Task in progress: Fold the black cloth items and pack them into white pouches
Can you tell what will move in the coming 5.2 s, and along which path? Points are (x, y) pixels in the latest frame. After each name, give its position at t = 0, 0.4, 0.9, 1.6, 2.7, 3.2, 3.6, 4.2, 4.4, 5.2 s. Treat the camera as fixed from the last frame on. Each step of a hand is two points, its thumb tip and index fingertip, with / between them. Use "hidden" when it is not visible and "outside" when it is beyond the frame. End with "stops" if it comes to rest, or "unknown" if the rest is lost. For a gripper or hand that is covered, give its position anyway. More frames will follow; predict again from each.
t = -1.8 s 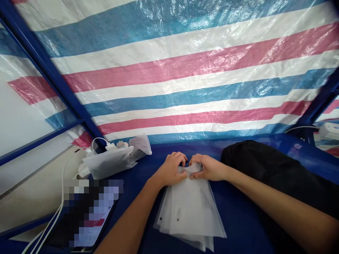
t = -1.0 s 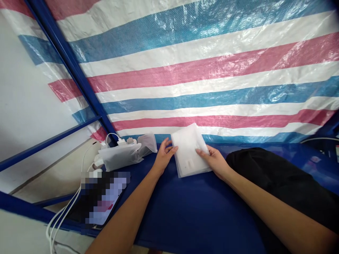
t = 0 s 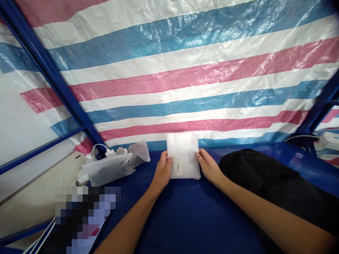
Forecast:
stack of white pouches: (183, 155) (184, 162) (186, 165) (183, 168) (169, 202) stops
frosted white zip pouch: (139, 152) (139, 152) (139, 152) (139, 152) (181, 149) (183, 150) stops
left hand: (172, 156)/(173, 152) (165, 151)/(169, 150) (150, 151)/(159, 153) (147, 157)/(149, 154) (176, 154)/(170, 167) (180, 157)/(173, 172) (178, 157)/(174, 170) (177, 162)/(181, 161) (176, 160)/(180, 161) (181, 164)/(183, 161)
right hand: (196, 152)/(193, 154) (194, 155)/(189, 156) (193, 158)/(189, 156) (191, 158)/(193, 165) (188, 171)/(178, 168) (190, 172)/(176, 166) (186, 170)/(178, 164) stops

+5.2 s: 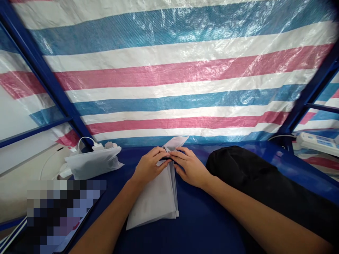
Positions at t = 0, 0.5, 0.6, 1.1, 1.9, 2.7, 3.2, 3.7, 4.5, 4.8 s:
frosted white zip pouch: (174, 145) (175, 145) (174, 146) (175, 148) (167, 144) (166, 149) (169, 149) (171, 148) (174, 145) (174, 149)
black cloth sleeve: hidden hidden hidden hidden hidden (165, 149) (167, 152) (174, 153) (172, 148) (173, 154)
left hand: (169, 159)/(171, 156) (163, 154)/(167, 154) (160, 152)/(164, 152) (164, 154)/(167, 154) (155, 149)/(157, 147) (153, 146)/(156, 146) (160, 150)/(163, 148) (163, 152)/(164, 146) (163, 148)/(164, 138) (165, 149)/(166, 140)
right hand: (176, 165)/(166, 156) (179, 159)/(171, 152) (180, 157)/(172, 150) (177, 162)/(170, 154) (181, 157)/(176, 149) (179, 161)/(170, 155) (180, 162)/(167, 157) (179, 159)/(173, 161) (180, 150)/(171, 150) (176, 157)/(168, 150)

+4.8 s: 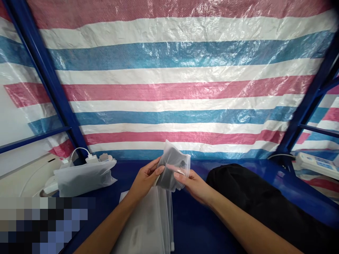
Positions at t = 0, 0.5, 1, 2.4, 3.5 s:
frosted white zip pouch: (173, 167) (168, 166) (160, 173) (148, 210) (148, 210)
black cloth sleeve: (172, 171) (169, 170) (165, 175) (184, 167) (171, 158)
left hand: (163, 166)/(165, 155) (156, 160)/(157, 156) (149, 165)/(148, 159) (179, 174)/(175, 159) (155, 155)/(161, 150)
right hand: (175, 175)/(166, 166) (177, 169)/(168, 167) (181, 168)/(169, 169) (194, 155)/(184, 165) (202, 152)/(186, 157)

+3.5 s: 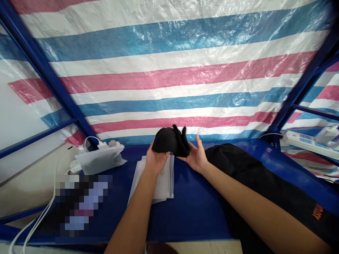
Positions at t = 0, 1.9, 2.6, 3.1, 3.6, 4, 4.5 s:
frosted white zip pouch: (101, 159) (101, 159) (101, 159) (102, 157) (158, 149) (166, 148) (167, 149)
black cloth sleeve: (171, 141) hidden (258, 180) stops
black cloth sleeve: hidden hidden hidden hidden (157, 148) (165, 148) (165, 149)
left hand: (156, 140)/(161, 135) (166, 150)/(164, 146) (121, 145)/(129, 145) (121, 146)/(125, 145) (149, 149)/(146, 157) (161, 151)/(158, 160) (164, 154)/(160, 163)

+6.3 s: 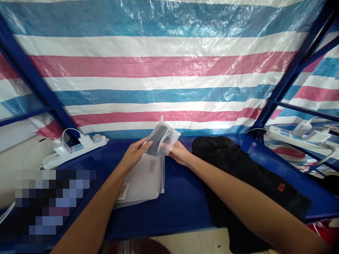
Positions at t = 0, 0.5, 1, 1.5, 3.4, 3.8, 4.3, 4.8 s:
frosted white zip pouch: (162, 138) (161, 138) (154, 137) (152, 153) (144, 174) stops
black cloth sleeve: (159, 141) (159, 141) (163, 140) (161, 150) hidden (163, 138) (186, 106) (248, 143)
left hand: (152, 142)/(153, 137) (147, 137)/(150, 137) (143, 135)/(143, 134) (140, 135)/(146, 138) (144, 149)/(147, 148) stops
right hand: (160, 144)/(158, 141) (162, 143)/(162, 143) (163, 142)/(163, 141) (161, 148)/(162, 150) unknown

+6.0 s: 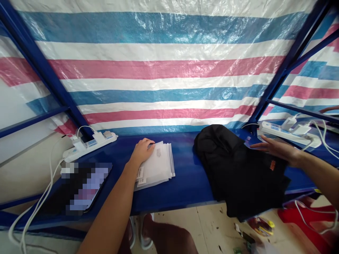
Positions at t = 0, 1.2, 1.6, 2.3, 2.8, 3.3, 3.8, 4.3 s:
stack of white pouches: (156, 167) (157, 139) (164, 137) (163, 140) (164, 146) (163, 163) (169, 154) (160, 150)
frosted white zip pouch: (155, 164) (156, 140) (163, 139) (163, 141) (164, 146) (163, 163) (168, 154) (160, 150)
left hand: (154, 144)/(155, 144) (146, 133)/(143, 133) (156, 137)/(152, 133) (151, 135)/(150, 132) (151, 136)/(152, 136) (155, 144)/(156, 147) (155, 139)/(155, 136) (151, 141)/(144, 131)
right hand: (257, 137)/(261, 140) (170, 136)/(173, 135) (177, 128)/(176, 129) (175, 131)/(175, 131) (173, 133)/(176, 128) (169, 138)/(167, 146) (170, 140)/(172, 141) (168, 141)/(169, 142)

